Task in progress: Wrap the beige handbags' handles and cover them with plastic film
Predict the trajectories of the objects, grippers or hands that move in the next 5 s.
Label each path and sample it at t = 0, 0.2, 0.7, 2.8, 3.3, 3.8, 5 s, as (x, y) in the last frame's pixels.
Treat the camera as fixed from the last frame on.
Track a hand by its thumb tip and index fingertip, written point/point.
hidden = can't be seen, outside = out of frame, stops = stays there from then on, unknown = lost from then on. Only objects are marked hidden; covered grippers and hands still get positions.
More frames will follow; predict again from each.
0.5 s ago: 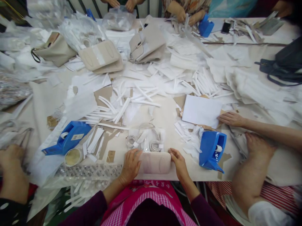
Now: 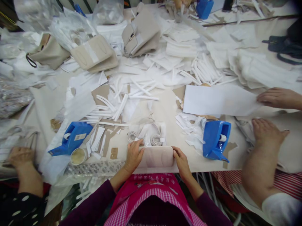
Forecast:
beige handbag with wrapped straps: (152, 152) (153, 153) (153, 154) (144, 141) hidden hidden (163, 165)
tapered white foam sheet: hidden hidden hidden hidden hidden (170, 94) (179, 169)
left hand: (143, 148)/(144, 141) (144, 147)/(145, 136) (145, 150)/(146, 143) (168, 145)/(163, 146) unknown
right hand: (174, 151)/(171, 148) (174, 152)/(171, 148) (170, 158)/(172, 151) (170, 115)/(167, 111) (156, 89)/(156, 77) (165, 92)/(161, 82) (182, 172)/(177, 157)

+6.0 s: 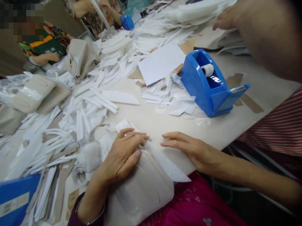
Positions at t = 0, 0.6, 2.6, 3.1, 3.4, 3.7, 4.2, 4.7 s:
beige handbag with wrapped straps: (132, 185) (133, 191) (110, 213) (118, 205) (127, 202) (119, 202) outside (115, 209)
tapered white foam sheet: (165, 164) (152, 155) hidden hidden hidden hidden hidden hidden
left hand: (140, 151)/(146, 149) (140, 158)/(140, 159) unknown
right hand: (178, 154)/(158, 149) (157, 164)/(159, 163) (113, 170)/(103, 143) (122, 164)/(120, 137) (133, 160)/(134, 131) (119, 165)/(109, 146) (84, 212)/(104, 196) (88, 209)/(103, 192)

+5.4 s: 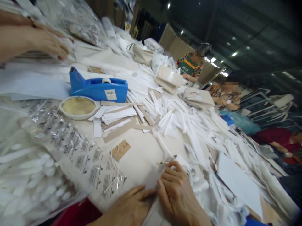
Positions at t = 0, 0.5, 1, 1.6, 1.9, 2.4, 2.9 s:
beige handbag with wrapped straps: (172, 207) (193, 198) (188, 216) outside outside outside outside
tapered white foam sheet: (195, 146) (195, 146) (203, 156) (131, 166) (132, 163) (129, 193) outside
left hand: outside/(165, 214) (190, 148)/(191, 151) (213, 149)/(214, 151) (136, 175)/(143, 185) (132, 176)/(136, 153) (136, 192)/(151, 165) (145, 219)/(161, 187)
right hand: (160, 180)/(161, 195) (148, 179)/(156, 186) unknown

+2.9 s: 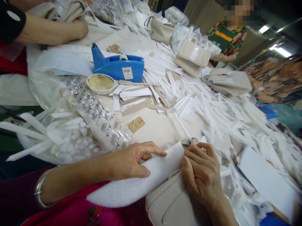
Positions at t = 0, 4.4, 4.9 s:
left hand: (154, 175)/(171, 156) (149, 42)/(145, 39) (150, 46)/(148, 45)

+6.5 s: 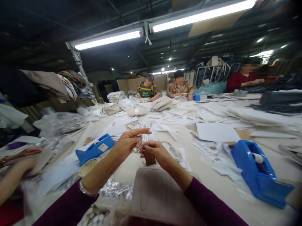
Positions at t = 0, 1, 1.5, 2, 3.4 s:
brown paper hang tag: (150, 157) (178, 145) (177, 145) hidden (172, 142)
left hand: (143, 141)/(149, 130) (167, 146)/(168, 146) (166, 144)/(167, 147) (168, 140)/(166, 142) (167, 139)/(167, 135)
right hand: (144, 146)/(141, 150) (173, 146)/(172, 146) (173, 145)/(172, 144) (172, 139)/(170, 140) (169, 141)/(169, 141)

